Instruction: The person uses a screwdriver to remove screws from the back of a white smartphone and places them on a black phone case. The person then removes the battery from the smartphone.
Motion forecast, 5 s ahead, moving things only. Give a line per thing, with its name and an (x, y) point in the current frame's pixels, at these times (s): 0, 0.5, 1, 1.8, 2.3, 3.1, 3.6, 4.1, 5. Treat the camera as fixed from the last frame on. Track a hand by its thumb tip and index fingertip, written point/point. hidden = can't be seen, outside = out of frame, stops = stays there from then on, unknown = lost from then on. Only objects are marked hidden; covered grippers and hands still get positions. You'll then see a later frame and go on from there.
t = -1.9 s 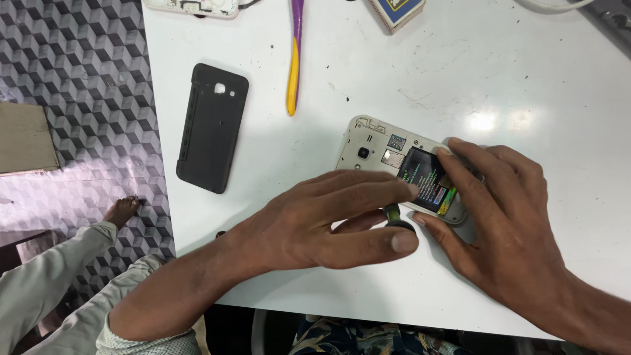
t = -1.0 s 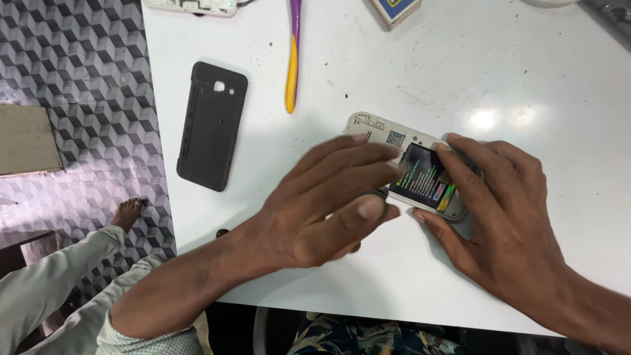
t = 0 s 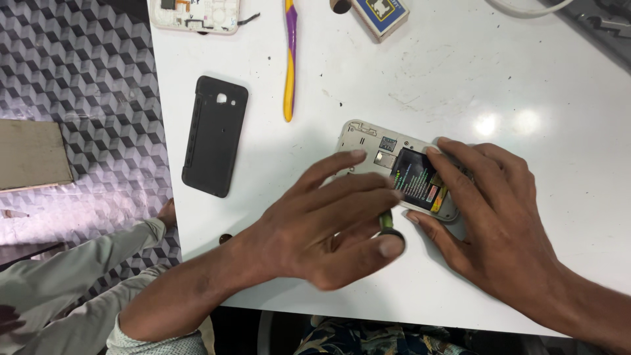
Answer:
green and black screwdriver: (387, 223) (392, 223) (386, 215) (380, 217) (379, 226) (382, 235) (374, 230) (380, 226) (368, 227)
left hand: (395, 226)/(406, 225) (388, 230)/(392, 227) (400, 229)/(396, 231) (405, 229)/(397, 230) (402, 227)/(399, 244) (400, 233)/(396, 253) (390, 234)/(375, 247) (391, 244)/(385, 239) (395, 231)/(369, 253)

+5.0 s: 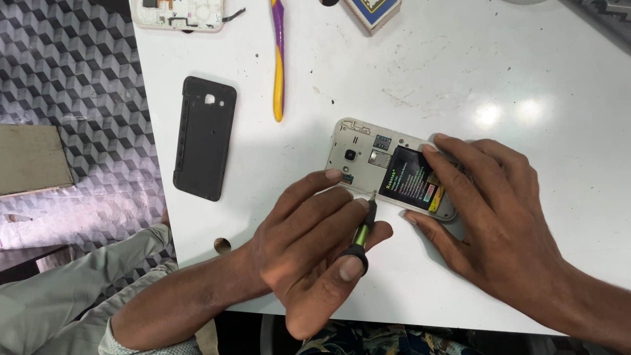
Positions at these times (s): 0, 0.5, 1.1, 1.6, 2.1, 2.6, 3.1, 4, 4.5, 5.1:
green and black screwdriver: (362, 234) (361, 232) (362, 232) (364, 232) (371, 236) (361, 227) (359, 226) (358, 223) (303, 221) (94, 142)
white smartphone with exposed battery: (393, 170) (393, 170) (393, 170) (394, 170) (393, 170) (393, 170) (393, 170) (394, 169) (389, 172) (368, 161)
left hand: (391, 236)/(361, 263) (392, 237)/(360, 264) (393, 239)/(358, 263) (390, 238)/(358, 261) (396, 234)/(377, 256) (391, 236)/(363, 245) (392, 233)/(360, 240) (389, 232)/(356, 240) (357, 211)/(317, 205) (140, 129)/(32, 155)
right hand: (419, 229)/(433, 157) (420, 228)/(434, 157) (420, 229)/(434, 157) (420, 230)/(434, 157) (420, 230)/(432, 157) (420, 230)/(434, 158) (420, 230)/(434, 158) (421, 229)/(435, 158) (425, 222)/(433, 152) (421, 190)/(425, 129)

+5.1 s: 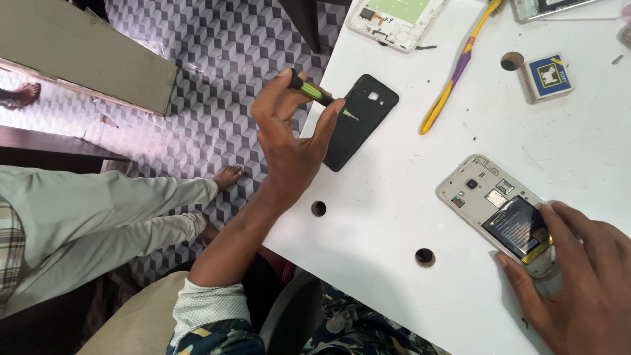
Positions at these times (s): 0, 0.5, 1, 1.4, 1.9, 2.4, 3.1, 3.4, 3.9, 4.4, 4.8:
green and black screwdriver: (314, 93) (321, 89) (327, 98) (337, 117) (322, 108) (311, 105) (273, 213) (270, 227) (277, 217) (281, 231) (298, 238)
white smartphone with exposed battery: (500, 214) (498, 211) (501, 213) (500, 215) (500, 213) (503, 215) (538, 226) stops
left hand: (337, 101)/(285, 80) (339, 100)/(301, 72) (347, 107)/(305, 67) (362, 119)/(352, 112) (345, 110)/(342, 117) (338, 104)/(335, 109) (319, 194)/(313, 184) (309, 210)/(298, 197) (318, 205)/(308, 191) (327, 216)/(314, 203) (341, 224)/(327, 215)
right hand: (513, 263)/(550, 214) (512, 261)/(551, 213) (513, 262)/(549, 212) (511, 263)/(552, 215) (513, 265)/(553, 216) (515, 265)/(555, 216) outside outside outside outside outside

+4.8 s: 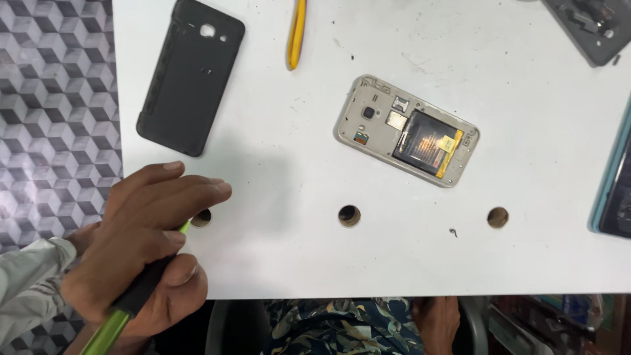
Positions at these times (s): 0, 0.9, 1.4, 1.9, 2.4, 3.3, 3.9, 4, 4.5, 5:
green and black screwdriver: (133, 298) (136, 293) (131, 254) (318, 100) (280, 71) (406, 191) (415, 188) (410, 200) (408, 193) (424, 204)
white smartphone with exposed battery: (407, 130) (407, 130) (407, 130) (407, 130) (398, 129) (403, 104) (406, 105) (408, 108) (404, 107) (403, 106)
left hand: (195, 242)/(177, 235) (195, 244)/(180, 232) (219, 200)/(205, 183) (344, 137)/(285, 28) (298, 112)/(233, 18) (408, 199)/(432, 183) (414, 197)/(439, 184) (404, 216)/(433, 188) (403, 214)/(419, 193) (409, 214)/(447, 209)
right hand: (419, 300)/(435, 282) (418, 319)/(420, 307) (466, 315)/(482, 267) (443, 231)/(474, 146) (412, 199)/(444, 121) (406, 197)/(426, 123) (404, 200)/(427, 127) stops

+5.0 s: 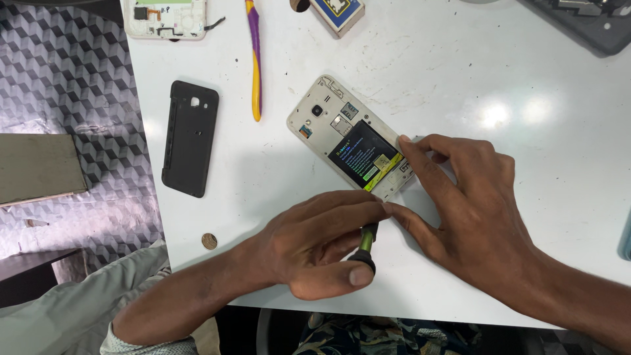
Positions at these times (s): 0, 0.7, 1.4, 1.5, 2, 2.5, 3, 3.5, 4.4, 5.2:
green and black screwdriver: (367, 242) (373, 233) (375, 234) (357, 226) (374, 246) (357, 221) (373, 242) (376, 230) (378, 244) (370, 225)
left hand: (368, 246)/(366, 257) (377, 256)/(373, 240) (398, 236)/(403, 231) (391, 233)/(371, 221) (385, 251)/(384, 254) (399, 237)/(365, 231) (386, 241)/(382, 254) (383, 242)/(390, 231) (402, 236)/(407, 250) (401, 242)/(393, 224)

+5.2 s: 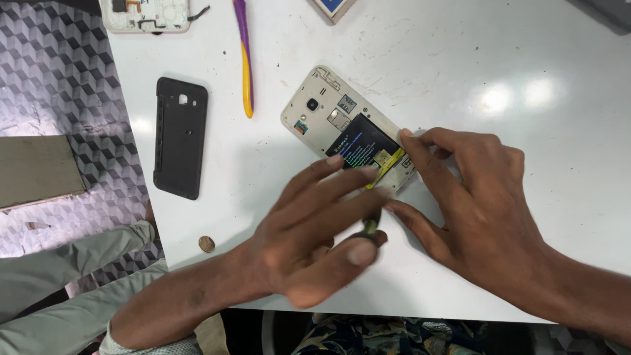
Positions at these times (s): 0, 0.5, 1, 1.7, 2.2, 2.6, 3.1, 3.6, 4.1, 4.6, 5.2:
green and black screwdriver: (370, 228) (368, 232) (364, 236) (351, 237) (361, 233) (356, 245) (348, 243) (344, 245) (282, 248) (77, 148) (94, 135)
white smartphone with exposed battery: (348, 134) (349, 134) (349, 133) (347, 132) (347, 131) (347, 131) (345, 131) (344, 131) (346, 127) (351, 128) (353, 120)
left hand: (403, 243)/(393, 231) (390, 246)/(369, 248) (395, 245)/(365, 251) (377, 245)/(350, 250) (386, 246)/(363, 246) (383, 253)/(363, 259) (378, 250)/(354, 255) (380, 246)/(356, 234) (341, 234)/(265, 241) (124, 140)/(6, 166) (122, 128)/(52, 126)
right hand: (397, 220)/(407, 141) (395, 219)/(407, 141) (394, 217)/(407, 140) (395, 218)/(407, 142) (394, 217)/(407, 139) (392, 216)/(406, 139) (392, 217)/(405, 140) (392, 216)/(405, 140) (397, 210)/(406, 132) (399, 199)/(406, 131) (402, 198)/(412, 129)

